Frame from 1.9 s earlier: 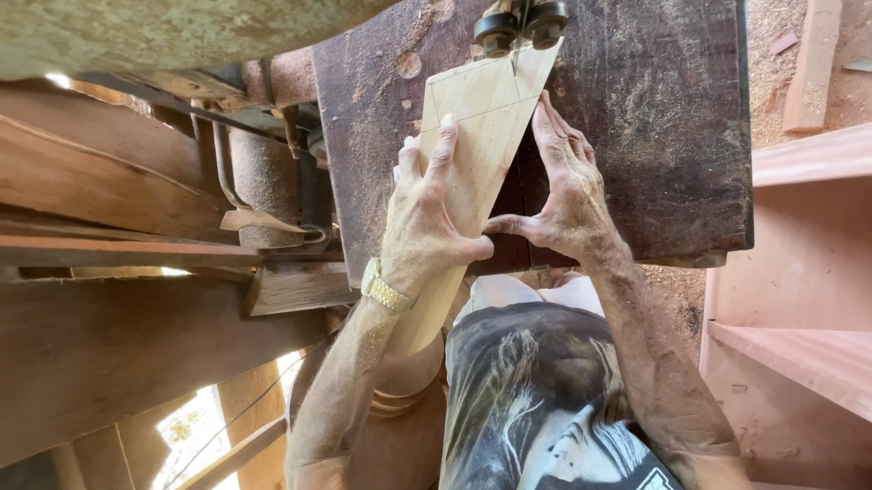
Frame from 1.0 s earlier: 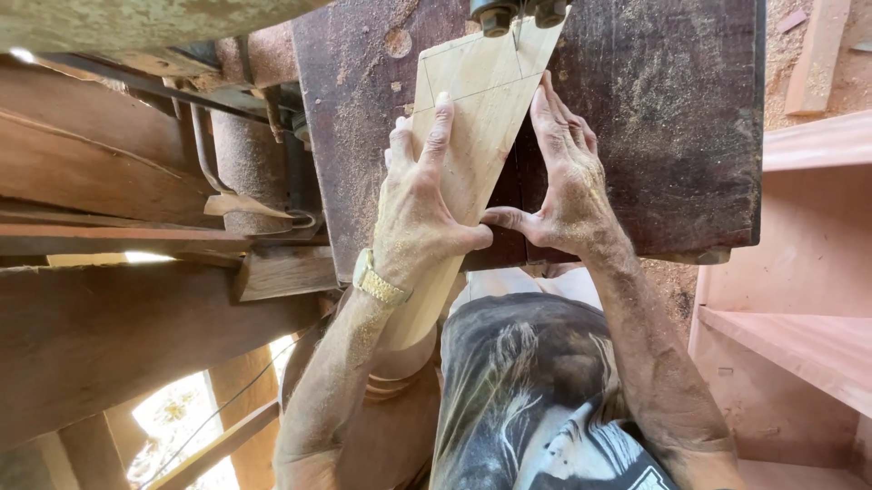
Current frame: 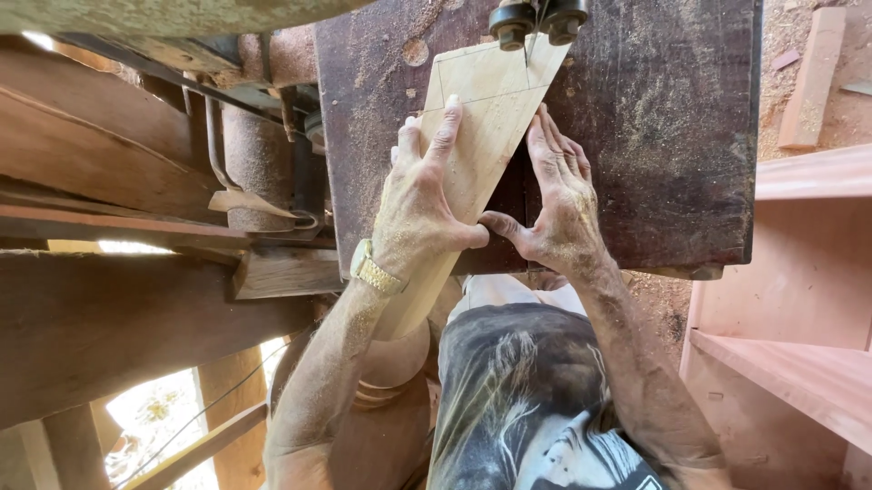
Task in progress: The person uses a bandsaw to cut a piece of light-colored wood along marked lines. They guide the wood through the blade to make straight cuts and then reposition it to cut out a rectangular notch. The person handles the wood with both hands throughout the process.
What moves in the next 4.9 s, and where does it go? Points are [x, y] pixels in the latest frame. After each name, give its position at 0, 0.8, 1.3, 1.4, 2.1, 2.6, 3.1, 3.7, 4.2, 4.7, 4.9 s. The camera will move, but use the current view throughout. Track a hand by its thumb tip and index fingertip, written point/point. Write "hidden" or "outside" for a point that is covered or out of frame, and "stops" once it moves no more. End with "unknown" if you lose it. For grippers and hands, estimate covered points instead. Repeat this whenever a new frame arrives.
left hand: [476, 232]/[448, 96] [474, 226]/[448, 89] [474, 226]/[448, 90] [474, 225]/[448, 91] [477, 220]/[447, 89] [477, 217]/[447, 85] [479, 216]/[448, 85] [480, 212]/[446, 84] [481, 213]/[442, 79] [483, 224]/[446, 94] [477, 228]/[444, 101]
right hand: [477, 223]/[545, 112] [476, 216]/[541, 112] [475, 214]/[542, 111] [475, 215]/[541, 110] [480, 209]/[535, 120] [479, 203]/[535, 116] [481, 203]/[536, 114] [483, 201]/[535, 115] [487, 198]/[535, 114] [490, 207]/[528, 136] [484, 215]/[526, 145]

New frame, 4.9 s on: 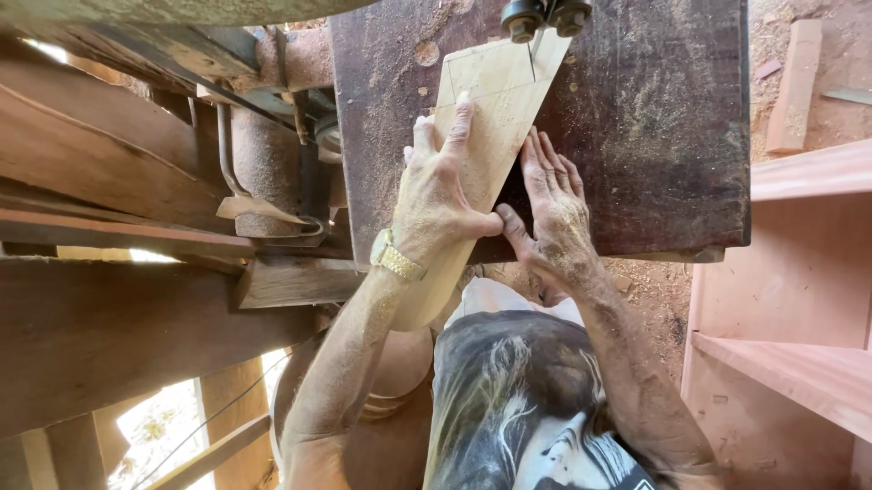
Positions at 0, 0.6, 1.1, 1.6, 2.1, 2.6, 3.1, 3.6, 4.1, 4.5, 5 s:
light wooden board with a rounded end: [476, 171] [468, 240] [532, 275] [611, 263] [630, 211] [602, 202] [591, 188] [589, 184] [588, 181] [592, 178] [597, 177]
left hand: [488, 219]/[458, 95] [489, 289]/[456, 162] [564, 312]/[486, 222] [561, 280]/[535, 206] [532, 246]/[510, 189] [522, 214]/[487, 157] [523, 212]/[478, 151] [524, 208]/[476, 148] [524, 206]/[476, 145] [523, 202]/[478, 142] [526, 200]/[483, 142]
right hand: [495, 206]/[535, 139] [490, 272]/[529, 211] [490, 423]/[554, 332] [628, 419]/[690, 304] [693, 286]/[712, 199] [595, 261]/[598, 165] [578, 242]/[583, 152] [576, 235]/[578, 145] [573, 233]/[579, 142] [577, 230]/[585, 139] [571, 230]/[590, 139]

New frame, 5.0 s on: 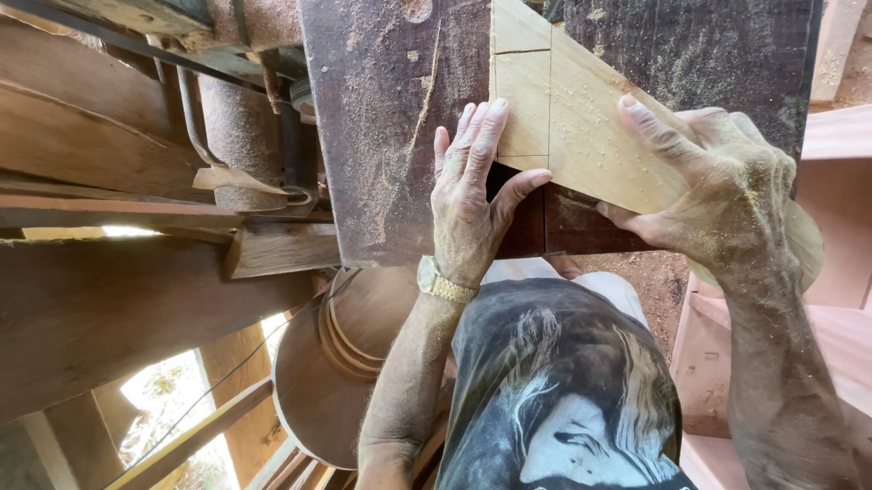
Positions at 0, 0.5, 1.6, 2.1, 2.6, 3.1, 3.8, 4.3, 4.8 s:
light wooden board with a rounded end: [632, 150] [632, 147] [629, 144] [630, 132] [630, 127] [626, 129] [620, 129] stops
left hand: [545, 177]/[498, 109] [544, 177]/[495, 105] [539, 168]/[494, 97] [539, 158]/[492, 88] [541, 155]/[495, 85] [539, 157]/[491, 87] [536, 152]/[487, 84] [536, 149]/[487, 81] [533, 146]/[484, 81]
right hand: [597, 210]/[627, 104] [599, 215]/[627, 99] [589, 210]/[624, 95] [591, 209]/[627, 86] [594, 202]/[626, 85] [587, 198]/[623, 77] [595, 204]/[620, 86] [592, 199]/[620, 78] [590, 195]/[619, 76]

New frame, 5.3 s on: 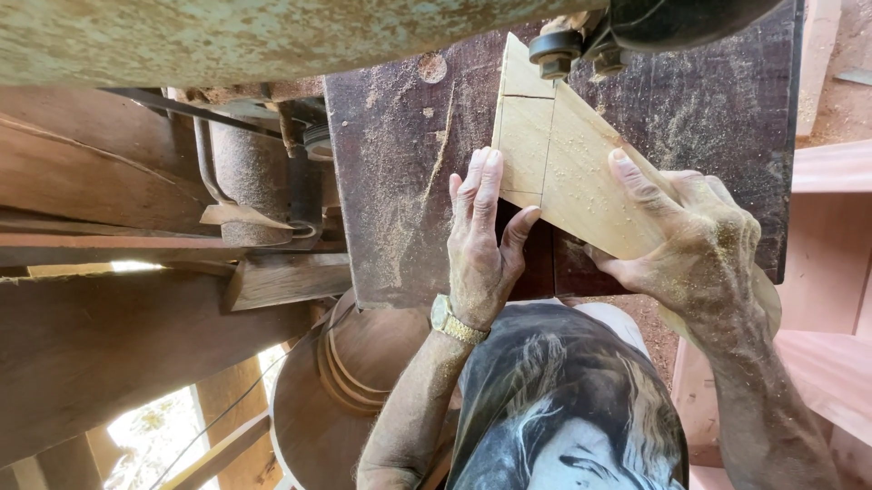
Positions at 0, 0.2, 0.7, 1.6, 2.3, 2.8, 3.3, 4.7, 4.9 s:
light wooden board with a rounded end: [616, 195] [616, 195] [616, 196] [619, 199] [620, 195] [640, 240] [631, 236] [589, 269] [571, 276]
small wedge-shaped wood offcut: hidden hidden hidden hidden [533, 50] [533, 50] [420, 134] hidden hidden
left hand: [537, 211]/[493, 156] [536, 210]/[494, 156] [535, 208]/[493, 157] [536, 206]/[494, 157] [544, 207]/[494, 159] [488, 60]/outside [426, 127]/[401, 97] [548, 418]/[529, 344] [516, 412]/[497, 347]
right hand: [593, 254]/[617, 151] [591, 255]/[615, 152] [595, 253]/[617, 152] [600, 256]/[622, 151] [609, 248]/[634, 145] [624, 301]/[652, 206] [619, 300]/[644, 203] [590, 273]/[684, 216] [620, 201]/[692, 154]

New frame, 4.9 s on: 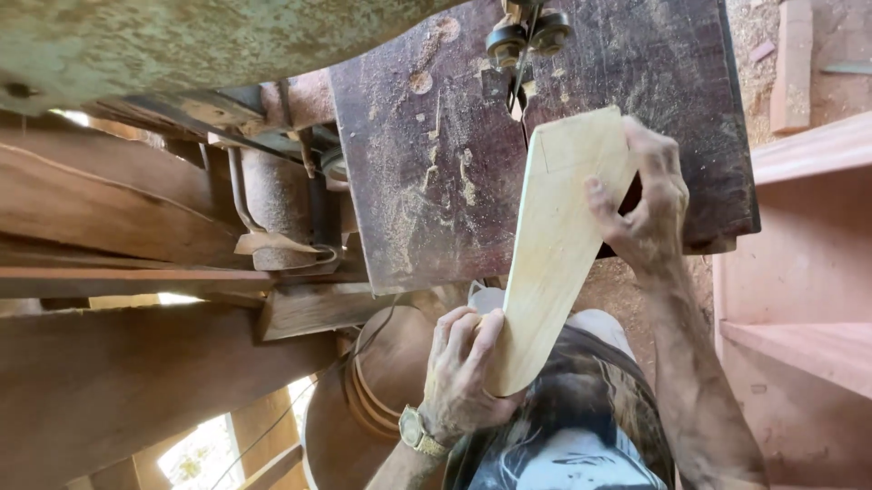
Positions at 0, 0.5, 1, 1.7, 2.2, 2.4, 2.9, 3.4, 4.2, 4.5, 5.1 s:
light wooden board with a rounded end: [559, 242] [551, 226] [543, 218] [542, 210] [541, 206] [542, 205] [538, 205] [537, 205] [538, 200] stops
left hand: [524, 377]/[498, 311] [518, 368]/[480, 299] [506, 364]/[472, 294] [502, 356]/[466, 286] [500, 351]/[465, 279] [498, 349]/[465, 278] [499, 345]/[465, 275] [495, 342]/[462, 274] [502, 341]/[468, 272] [501, 345]/[470, 274] [502, 338]/[472, 268]
right hand: [594, 173]/[648, 123] [609, 153]/[636, 122] [615, 159]/[630, 128] [616, 151]/[629, 122] [613, 142]/[629, 114] [615, 145]/[631, 115] [610, 139]/[627, 110] [611, 141]/[629, 109] [591, 157]/[632, 99] [596, 155]/[626, 102] [598, 148]/[624, 96]

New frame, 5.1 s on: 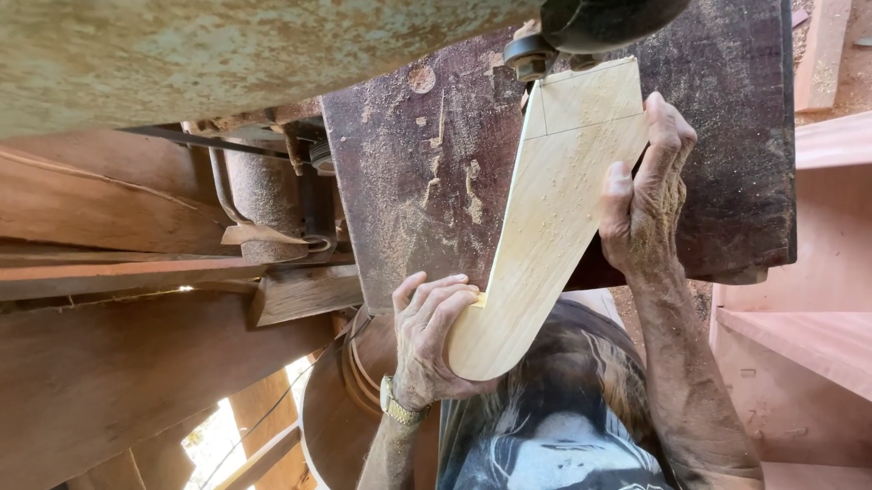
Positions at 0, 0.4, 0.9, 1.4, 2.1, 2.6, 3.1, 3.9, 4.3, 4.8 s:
light wooden board with a rounded end: [555, 215] [550, 211] [550, 211] [549, 204] [548, 197] [546, 196] [545, 191] stops
left hand: [506, 366]/[476, 293] [501, 362]/[471, 291] [497, 361]/[469, 290] [497, 353]/[469, 285] [504, 354]/[469, 281] [495, 349]/[468, 277] [491, 346]/[465, 274] [488, 341]/[463, 270] stops
right hand: [623, 163]/[660, 104] [620, 161]/[658, 102] [623, 161]/[657, 102] [621, 159]/[656, 98] [621, 151]/[656, 90] [618, 149]/[657, 86] [618, 149]/[656, 86] [619, 144]/[657, 80] [621, 139]/[658, 76] [622, 130]/[656, 71]

